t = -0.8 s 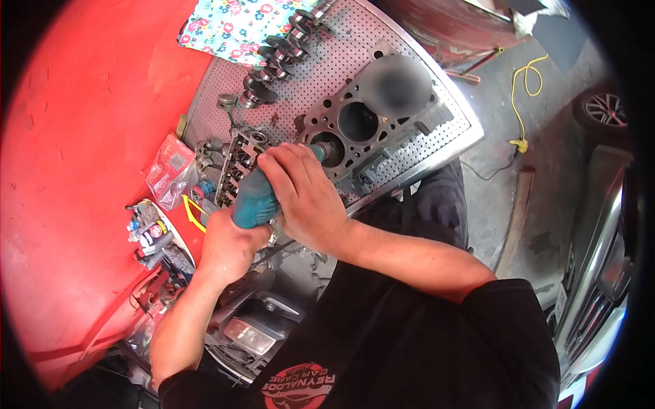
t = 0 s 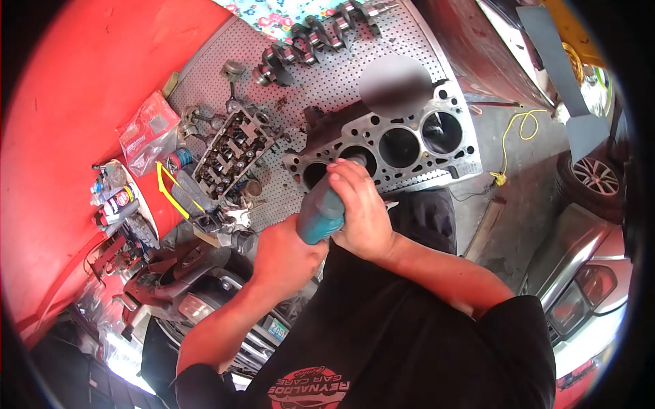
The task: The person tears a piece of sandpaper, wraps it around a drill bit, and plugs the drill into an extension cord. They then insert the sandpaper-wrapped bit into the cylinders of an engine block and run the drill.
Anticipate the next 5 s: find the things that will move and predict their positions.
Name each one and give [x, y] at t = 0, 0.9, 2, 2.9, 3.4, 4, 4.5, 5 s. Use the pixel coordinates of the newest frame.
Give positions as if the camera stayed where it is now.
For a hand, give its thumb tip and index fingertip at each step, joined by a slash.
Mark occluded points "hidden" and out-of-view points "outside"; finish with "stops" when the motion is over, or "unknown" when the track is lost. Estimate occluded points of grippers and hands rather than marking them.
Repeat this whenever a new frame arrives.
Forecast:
teal electric drill: [325, 204] [335, 196] [334, 195] [331, 204] [341, 194] [344, 187] [341, 187] [318, 214]
left hand: [319, 238]/[308, 230] [337, 227]/[323, 222] [334, 229]/[323, 222] [332, 242]/[319, 231] [337, 230]/[326, 223] [342, 220]/[329, 213] [343, 219]/[330, 214] [321, 254]/[309, 243]
right hand: [334, 214]/[330, 175] [342, 206]/[342, 166] [343, 210]/[342, 169] [339, 219]/[335, 185] [344, 210]/[346, 173] [343, 204]/[350, 162] [342, 209]/[348, 162] [330, 228]/[318, 195]

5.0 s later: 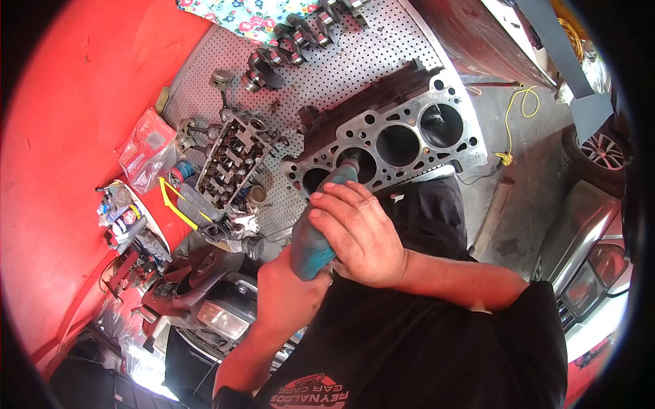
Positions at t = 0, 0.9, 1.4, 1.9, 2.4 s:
teal electric drill: [317, 227] [339, 197] [328, 217] [310, 255] [321, 254]
left hand: [324, 266]/[312, 255] [346, 229]/[332, 225] [333, 254]/[319, 246] [316, 295]/[305, 281] [325, 290]/[312, 283]
right hand: [330, 242]/[313, 212] [349, 212]/[345, 172] [340, 232]/[330, 194] [321, 272]/[304, 244] [332, 264]/[327, 241]

